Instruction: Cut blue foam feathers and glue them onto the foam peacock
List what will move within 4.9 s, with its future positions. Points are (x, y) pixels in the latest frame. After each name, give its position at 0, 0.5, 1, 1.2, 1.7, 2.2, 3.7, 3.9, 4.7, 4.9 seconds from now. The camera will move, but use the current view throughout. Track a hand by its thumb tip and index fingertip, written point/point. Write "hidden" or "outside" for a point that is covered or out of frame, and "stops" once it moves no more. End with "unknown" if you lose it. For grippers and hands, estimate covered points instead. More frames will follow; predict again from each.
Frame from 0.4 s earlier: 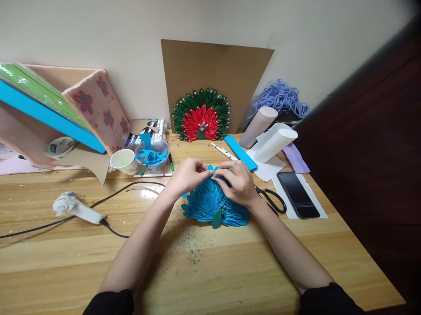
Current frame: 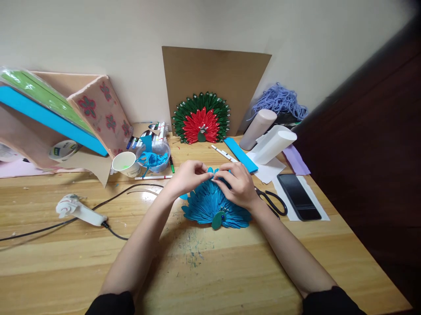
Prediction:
blue foam peacock: (215, 203) (216, 197) (218, 197) (218, 198) (226, 181) (225, 173) (218, 188) (217, 188) (193, 189) (187, 189)
black scissors: (270, 201) (270, 201) (270, 201) (270, 201) (270, 201) (270, 201) hidden (256, 197) (249, 209) (250, 210)
left hand: (213, 176)/(210, 176) (214, 179)/(212, 173) (216, 174)/(212, 178) (217, 174)/(213, 176) (209, 166)/(200, 159) (210, 160)/(197, 167) (209, 166)/(198, 173) (208, 166)/(197, 172) unknown
right hand: (217, 179)/(215, 178) (223, 168)/(226, 158) (223, 175)/(224, 176) (223, 175)/(224, 175) (237, 158)/(236, 162) (265, 173)/(259, 176) unknown

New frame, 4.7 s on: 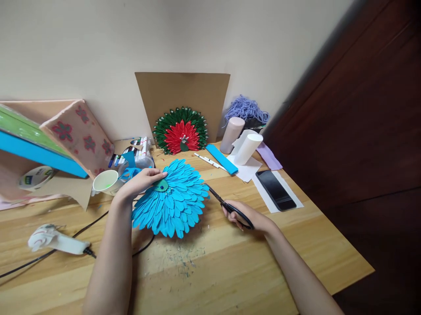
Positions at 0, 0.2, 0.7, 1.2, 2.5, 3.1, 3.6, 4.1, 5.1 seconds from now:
blue foam peacock: (177, 198) (172, 199) (191, 192) (204, 199) (203, 203) (203, 202) (188, 198) (179, 200) (179, 206)
black scissors: (230, 209) (232, 210) (235, 201) (241, 209) (240, 214) (240, 215) (229, 208) (231, 208) (236, 208)
right hand: (225, 214)/(227, 216) (226, 216)/(230, 216) (243, 196)/(215, 201) (241, 196)/(216, 192) (239, 196)/(214, 192) (239, 198)/(212, 194) (227, 205)/(220, 209) unknown

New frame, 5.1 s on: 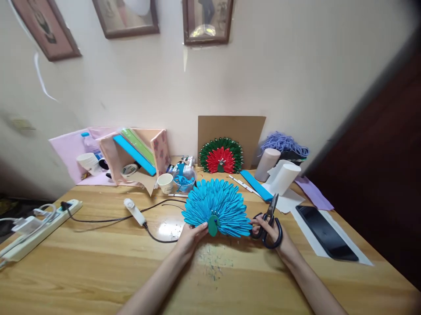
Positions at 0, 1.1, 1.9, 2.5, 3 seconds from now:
blue foam peacock: (216, 207) (216, 204) (222, 206) (235, 183) (219, 161)
left hand: (209, 223)/(206, 210) (213, 219)/(212, 208) (213, 222)/(218, 214) (202, 219)/(205, 220) (208, 233)/(212, 237)
right hand: (256, 217)/(257, 220) (271, 209)/(261, 219) (256, 220)/(253, 214) (257, 191)/(253, 188) (230, 161)/(232, 163)

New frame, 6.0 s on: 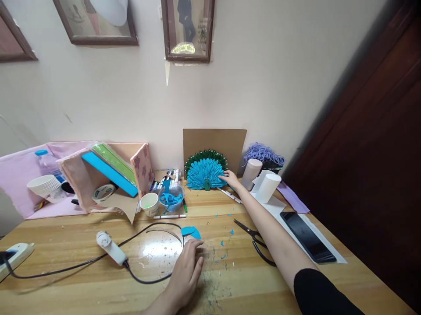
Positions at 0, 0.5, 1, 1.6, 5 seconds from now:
blue foam peacock: (206, 174) (212, 183) (228, 233) (228, 246) hidden
left hand: (201, 258)/(205, 245) (202, 257)/(205, 246) (196, 245)/(199, 252) (204, 256)/(203, 266) unknown
right hand: (220, 172)/(221, 171) (227, 184)/(229, 186) (250, 234)/(249, 233) (251, 245)/(243, 237) (178, 233)/(177, 245)

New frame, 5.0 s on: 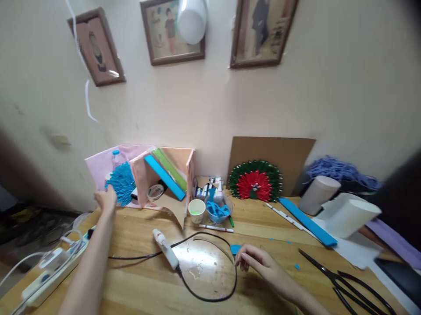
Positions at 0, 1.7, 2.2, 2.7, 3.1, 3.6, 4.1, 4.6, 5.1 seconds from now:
brown cardboard sheet: (268, 161) (268, 161) (263, 159) (263, 160) (263, 159) (263, 159) (271, 152) (376, 61) (297, 232)
right hand: (242, 251)/(237, 263) (297, 174)/(290, 172) (289, 142)/(285, 137) (286, 141)/(285, 136) (282, 141)/(282, 136) (280, 143)/(282, 138) (292, 122)/(295, 115) outside (357, 181)/(343, 170)

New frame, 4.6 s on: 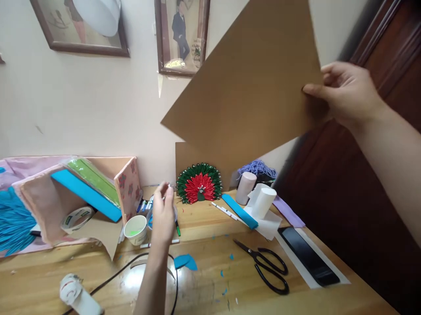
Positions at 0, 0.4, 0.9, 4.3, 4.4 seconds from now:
black scissors: (262, 262) (262, 262) (267, 258) (269, 275) (269, 275)
brown cardboard sheet: (253, 92) (221, 239) outside (228, 284) (228, 284)
left hand: (171, 190)/(168, 183) (178, 275)/(173, 263) outside unknown
right hand: (301, 91)/(304, 81) (254, 180)/(247, 172) (282, 281)/(282, 277) (141, 269)/(137, 271) (175, 238)/(171, 238)

